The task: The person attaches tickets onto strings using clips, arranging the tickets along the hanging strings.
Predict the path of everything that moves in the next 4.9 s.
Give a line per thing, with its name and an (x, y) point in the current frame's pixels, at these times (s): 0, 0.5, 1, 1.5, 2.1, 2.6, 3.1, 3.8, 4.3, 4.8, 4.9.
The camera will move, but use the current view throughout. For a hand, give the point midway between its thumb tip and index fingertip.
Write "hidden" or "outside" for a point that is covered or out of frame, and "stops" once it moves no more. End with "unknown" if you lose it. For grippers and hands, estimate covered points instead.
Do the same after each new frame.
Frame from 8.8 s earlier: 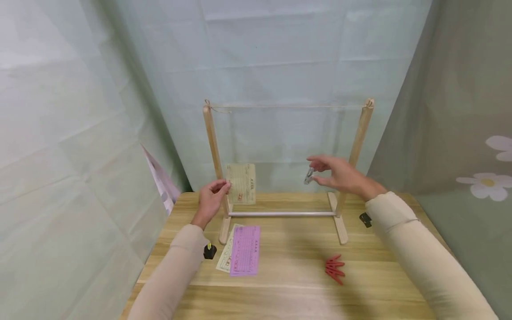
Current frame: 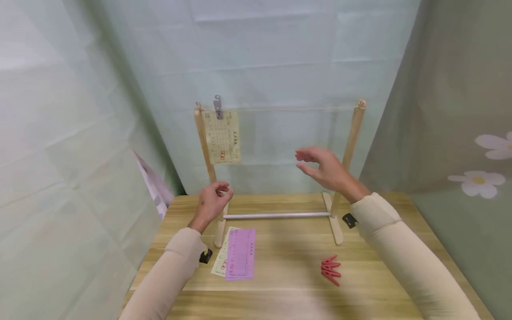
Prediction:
left hand: (223, 189) (226, 198) (226, 209) (223, 223) (224, 230) stops
right hand: (288, 159) (304, 174) (313, 187) (320, 201) (328, 224) (329, 241) (329, 255) (327, 260) (327, 259) stops

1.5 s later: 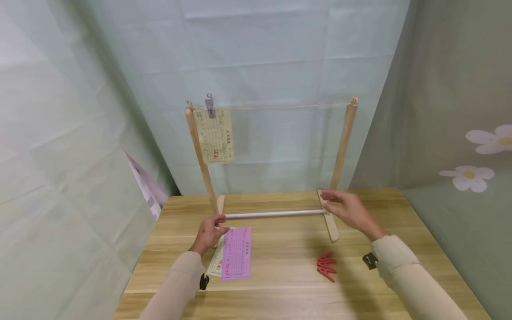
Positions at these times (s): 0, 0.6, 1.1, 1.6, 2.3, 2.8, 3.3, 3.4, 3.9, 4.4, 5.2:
purple ticket: (238, 252) (238, 252) (238, 252) (238, 252) (238, 251) (239, 253) (239, 253) (239, 253) (239, 254) (239, 254) (248, 241)
red clip: (326, 259) (326, 259) (326, 259) (326, 259) (326, 259) (324, 257) (325, 255) (326, 254) (326, 253) (325, 246) (320, 217)
left hand: (218, 223) (219, 230) (221, 230) (222, 230) (221, 231) (222, 230) (223, 231) (223, 230) (222, 231) (222, 231) (229, 219)
right hand: (314, 199) (323, 222) (324, 239) (324, 252) (322, 257) (323, 256) (324, 254) (324, 254) (324, 253) (324, 245) (317, 211)

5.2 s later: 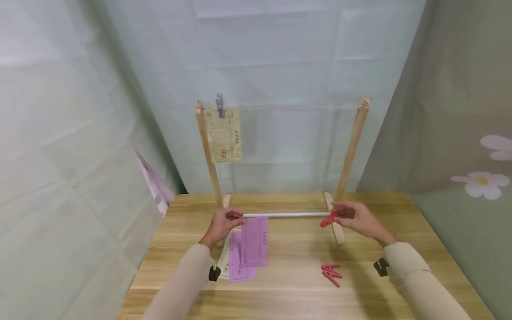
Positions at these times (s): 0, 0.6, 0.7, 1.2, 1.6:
purple ticket: (254, 241) (257, 208) (257, 203) (261, 187) (263, 177)
red clip: (328, 220) (323, 194) (322, 191) (321, 175) (317, 163)
left hand: (236, 219) (238, 195) (238, 190) (241, 171) (240, 158)
right hand: (324, 213) (316, 186) (315, 183) (313, 168) (308, 153)

